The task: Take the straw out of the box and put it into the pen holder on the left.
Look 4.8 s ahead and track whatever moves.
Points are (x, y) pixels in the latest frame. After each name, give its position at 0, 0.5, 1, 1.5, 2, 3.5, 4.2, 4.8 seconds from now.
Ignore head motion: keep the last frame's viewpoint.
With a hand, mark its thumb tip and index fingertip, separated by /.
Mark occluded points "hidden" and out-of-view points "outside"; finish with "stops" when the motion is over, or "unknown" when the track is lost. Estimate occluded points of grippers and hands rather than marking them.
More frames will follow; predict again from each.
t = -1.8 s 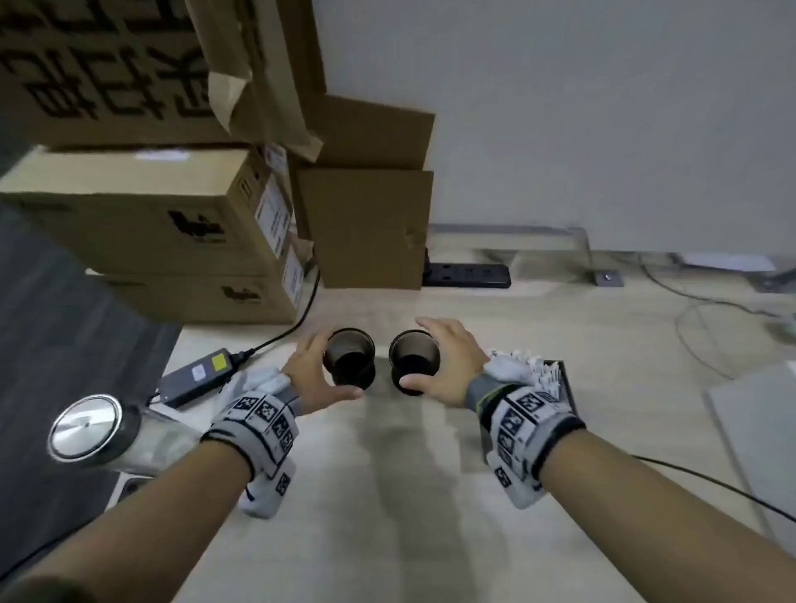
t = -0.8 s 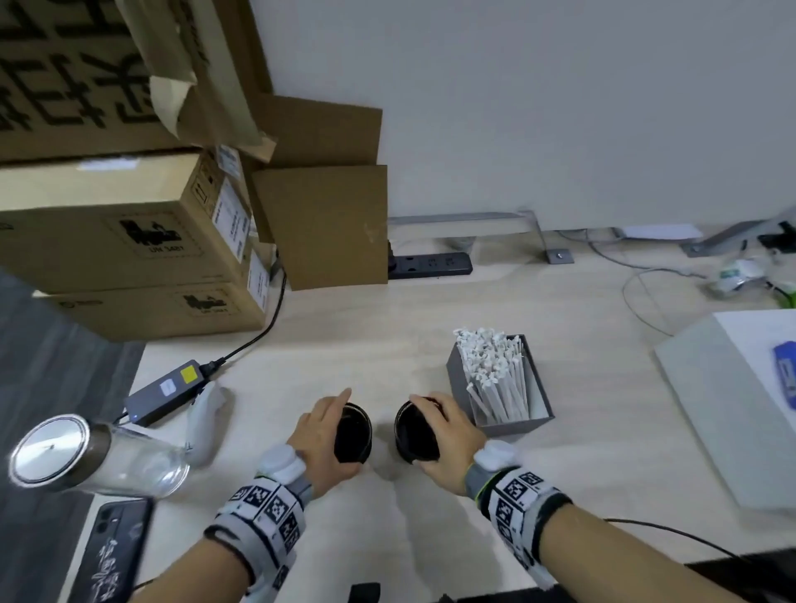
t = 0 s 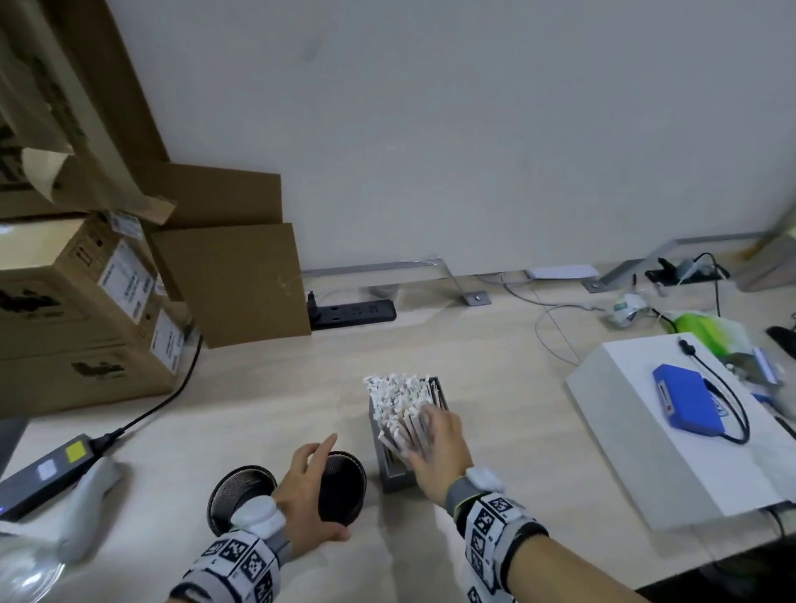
bunch of paper-wrapped straws: hidden hidden (423, 428) (420, 432) (391, 422) (340, 465) (349, 457) hidden
bunch of paper-wrapped straws: hidden hidden hidden hidden hidden (411, 430) (430, 405) (354, 451)
left hand: (355, 534)/(332, 431) (354, 534)/(319, 445) (363, 521)/(336, 458) (365, 517)/(340, 454) (372, 517)/(354, 451) (363, 519)/(333, 456) (370, 509)/(341, 448) (367, 508)/(336, 451)
right hand: (404, 452)/(416, 412) (391, 437)/(414, 428) (404, 429)/(411, 422) (406, 433)/(408, 426) (382, 377)/(388, 389) (401, 445)/(404, 420) (414, 394)/(421, 403) (404, 412)/(414, 397)

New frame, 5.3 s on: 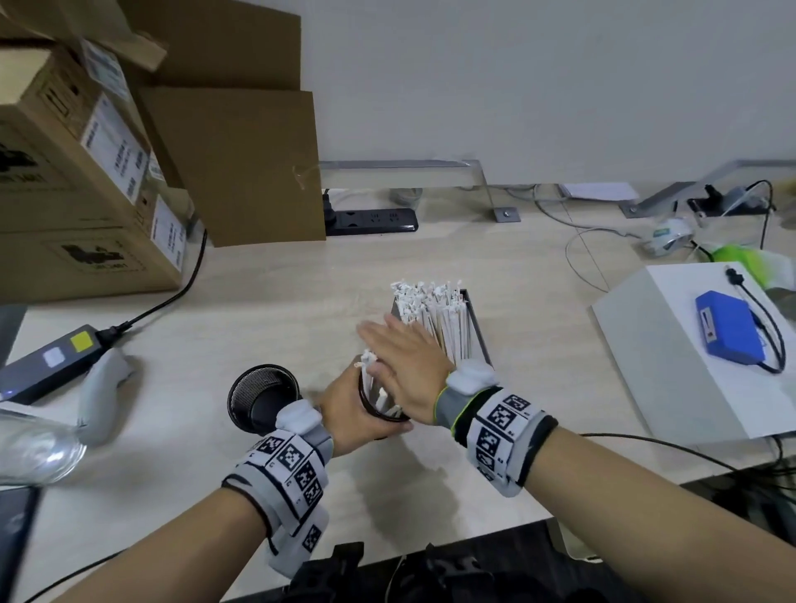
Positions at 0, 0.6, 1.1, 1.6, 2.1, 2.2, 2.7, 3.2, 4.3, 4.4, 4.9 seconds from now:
black mesh pen holder: (378, 395) (373, 391) (370, 390) (382, 386) (368, 391) (366, 390) (372, 395) (370, 392) (374, 386) (371, 384) (354, 381)
bunch of paper-wrapped straws: hidden hidden (458, 319) (432, 315) hidden hidden hidden hidden hidden hidden hidden
bunch of paper-wrapped straws: hidden hidden hidden hidden hidden hidden hidden (429, 331) (391, 350) (385, 346) hidden
left hand: (409, 426)/(387, 380) (402, 404)/(363, 352) (393, 404)/(359, 351) (407, 404)/(373, 350) (400, 407)/(378, 352) (397, 409)/(376, 352) (398, 405)/(373, 358) (399, 407)/(362, 354) (398, 405)/(374, 350) (399, 401)/(371, 349) (389, 395)/(361, 353)
right hand: (371, 359)/(360, 324) (432, 346)/(455, 327) (446, 331)/(464, 336) (411, 305)/(429, 322) (356, 370)/(358, 325) (361, 370)/(356, 326) (391, 339)/(399, 300) (427, 348)/(438, 339) (354, 381)/(365, 357) (351, 364)/(372, 318) (360, 359)/(356, 308)

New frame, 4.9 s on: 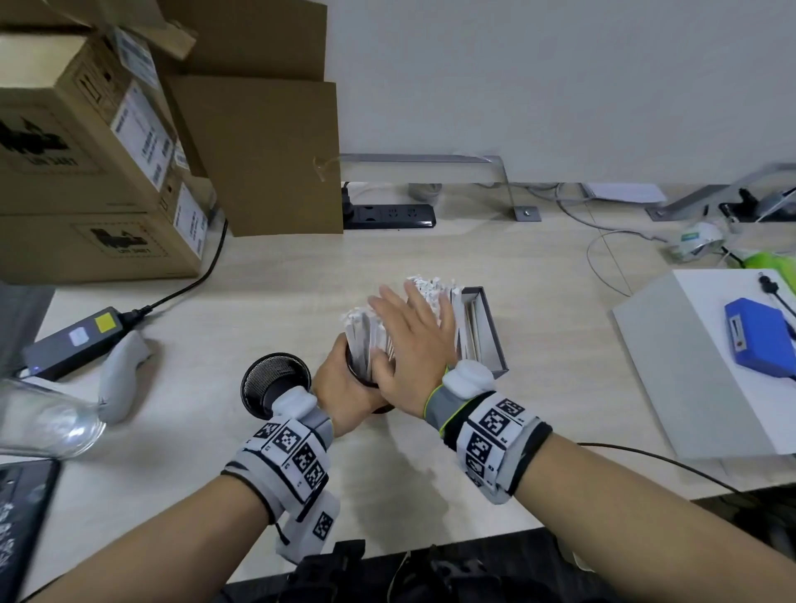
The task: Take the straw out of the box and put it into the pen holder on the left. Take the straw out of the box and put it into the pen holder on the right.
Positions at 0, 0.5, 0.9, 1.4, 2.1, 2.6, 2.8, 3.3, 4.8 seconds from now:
black mesh pen holder: (275, 384) (275, 384) (275, 384) (275, 384) (341, 407) (372, 400) (377, 401) (399, 391) (399, 395)
black mesh pen holder: (366, 372) (366, 358) (366, 340) stops
bunch of paper-wrapped straws: hidden hidden hidden hidden (428, 331) (449, 337) (451, 333) (469, 314) (393, 357)
left hand: (400, 389)/(374, 346) (379, 355)/(379, 335) (393, 356)/(350, 328) (363, 350)/(305, 304) (341, 438)/(345, 368) (382, 445)/(358, 363) (388, 439)/(367, 374) (417, 417)/(399, 356) (418, 421)/(400, 354)
right hand: (373, 350)/(370, 299) (346, 366)/(345, 304) (445, 335)/(447, 309) (441, 345)/(446, 323) (405, 340)/(431, 319) (415, 333)/(439, 332) (431, 328)/(440, 332) (468, 281)/(476, 297) (426, 332)/(450, 307)

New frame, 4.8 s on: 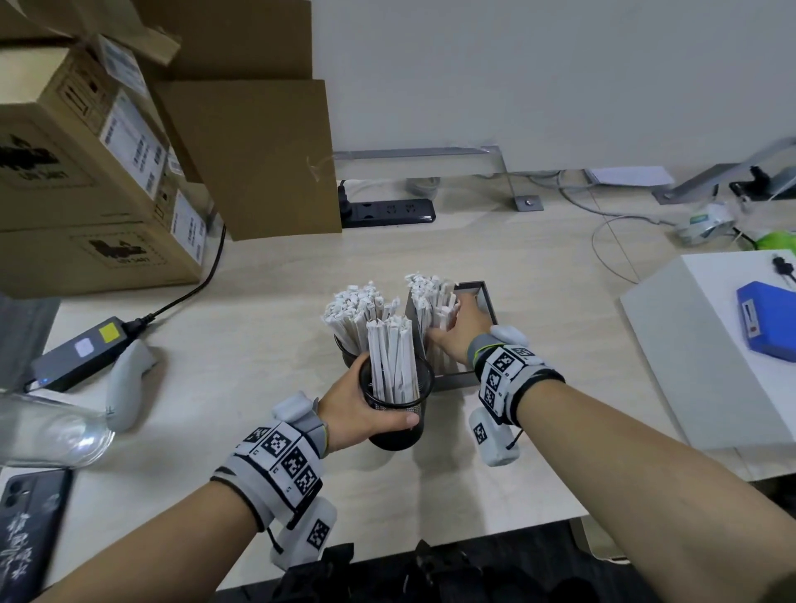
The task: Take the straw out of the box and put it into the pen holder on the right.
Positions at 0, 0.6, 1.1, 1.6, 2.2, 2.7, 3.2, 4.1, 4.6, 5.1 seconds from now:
black mesh pen holder: (396, 400) (398, 395) (402, 388) (387, 387) (384, 392) (386, 390) (385, 395) (390, 401) (385, 395) (375, 391)
gray open box: (454, 338) (454, 338) (454, 338) (454, 338) (454, 338) (454, 338) (454, 338) (454, 338) (454, 338) (444, 324)
bunch of paper-wrapped straws: (444, 320) (470, 313) (421, 328) hidden hidden hidden hidden hidden hidden hidden
bunch of paper-wrapped straws: hidden hidden hidden hidden hidden (435, 303) (462, 307) (460, 310) (455, 306) (429, 298)
left hand: (420, 422)/(400, 354) (422, 413)/(396, 350) (427, 404)/(402, 343) (418, 404)/(387, 335) (412, 407)/(382, 338) (410, 406)/(383, 339) (415, 409)/(384, 349) (420, 415)/(401, 366) (415, 414)/(386, 348) (405, 412)/(377, 349)
right hand: (428, 331)/(451, 304) (460, 293)/(475, 308) (393, 317)/(409, 306) (425, 290)/(431, 267) (420, 333)/(432, 324) (422, 333)/(434, 319) (456, 307)/(471, 312) (365, 382)/(372, 312) (434, 308)/(458, 311) (411, 311)/(428, 298)

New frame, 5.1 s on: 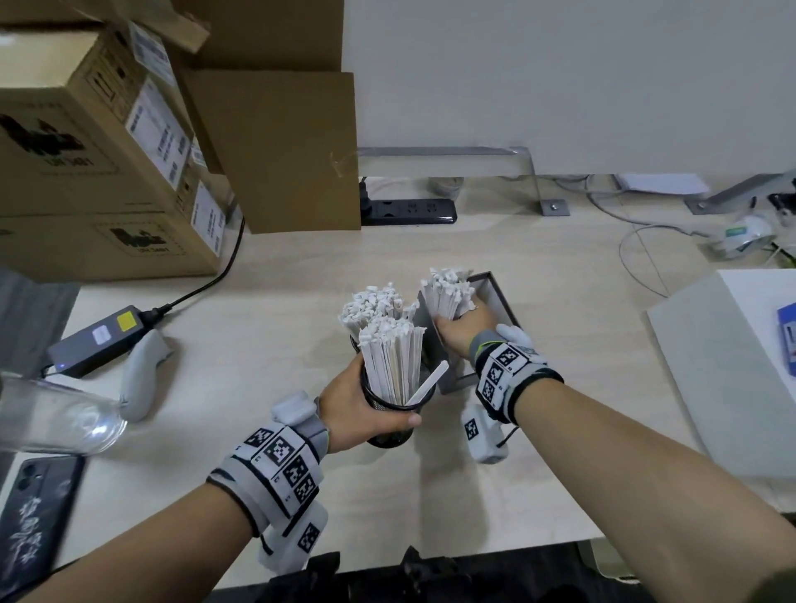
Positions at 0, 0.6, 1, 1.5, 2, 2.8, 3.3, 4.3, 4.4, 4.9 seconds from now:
black mesh pen holder: (394, 400) (403, 398) (407, 400) (412, 398) (398, 400) (377, 383) (365, 384) (393, 403) (395, 405) (401, 398)
gray open box: (468, 332) (476, 346) (487, 360) (487, 360) (487, 360) (487, 360) (467, 328) (478, 336) stops
bunch of paper-wrapped straws: (449, 302) (490, 304) (492, 297) (439, 339) hidden hidden hidden hidden hidden hidden
bunch of paper-wrapped straws: hidden hidden hidden hidden hidden (463, 305) (438, 300) (506, 283) (517, 267) (423, 344)
left hand: (421, 420)/(394, 352) (435, 419)/(408, 349) (442, 418)/(417, 351) (441, 420)/(416, 349) (437, 415)/(414, 373) (407, 403)/(374, 347) (391, 403)/(363, 338) (427, 411)/(393, 350) (427, 412)/(394, 353) (435, 418)/(407, 343)
right hand: (429, 314)/(447, 302) (481, 295)/(516, 289) (471, 287)/(476, 308) (411, 331)/(447, 265) (387, 365)/(401, 292) (436, 327)/(472, 305) (410, 313)/(447, 308) (503, 238)/(491, 262) (520, 216)/(505, 248) (410, 308)/(427, 284)

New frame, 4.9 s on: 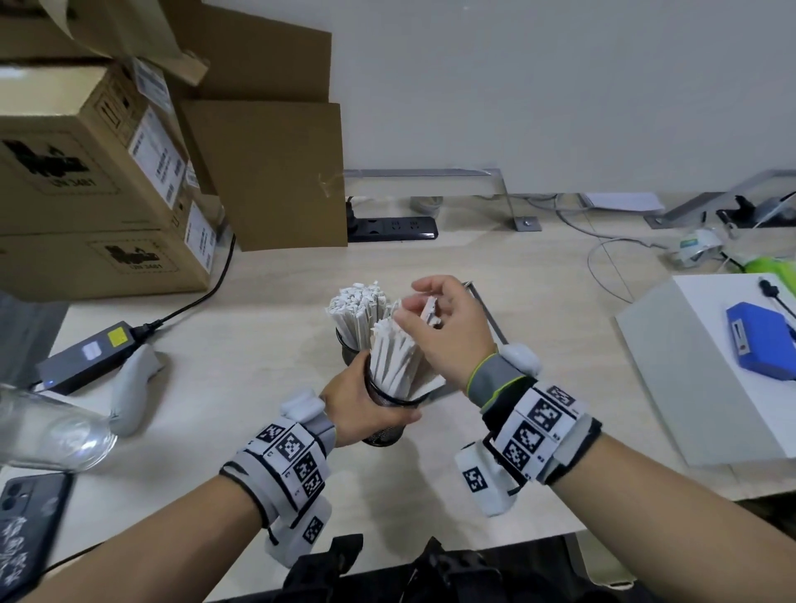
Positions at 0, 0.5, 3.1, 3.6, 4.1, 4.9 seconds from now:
gray open box: (463, 338) (463, 338) (463, 338) (475, 334) (485, 331) (472, 334)
few paper-wrapped straws: hidden (458, 326) (458, 326) (467, 335) (476, 344) (446, 337)
left hand: (423, 415)/(394, 348) (411, 415)/(386, 349) (415, 428)/(383, 368) (415, 428)/(383, 369) (424, 427)/(390, 369) (412, 408)/(372, 364)
right hand: (396, 311)/(412, 290) (369, 366)/(371, 323) (471, 325)/(453, 284) unknown

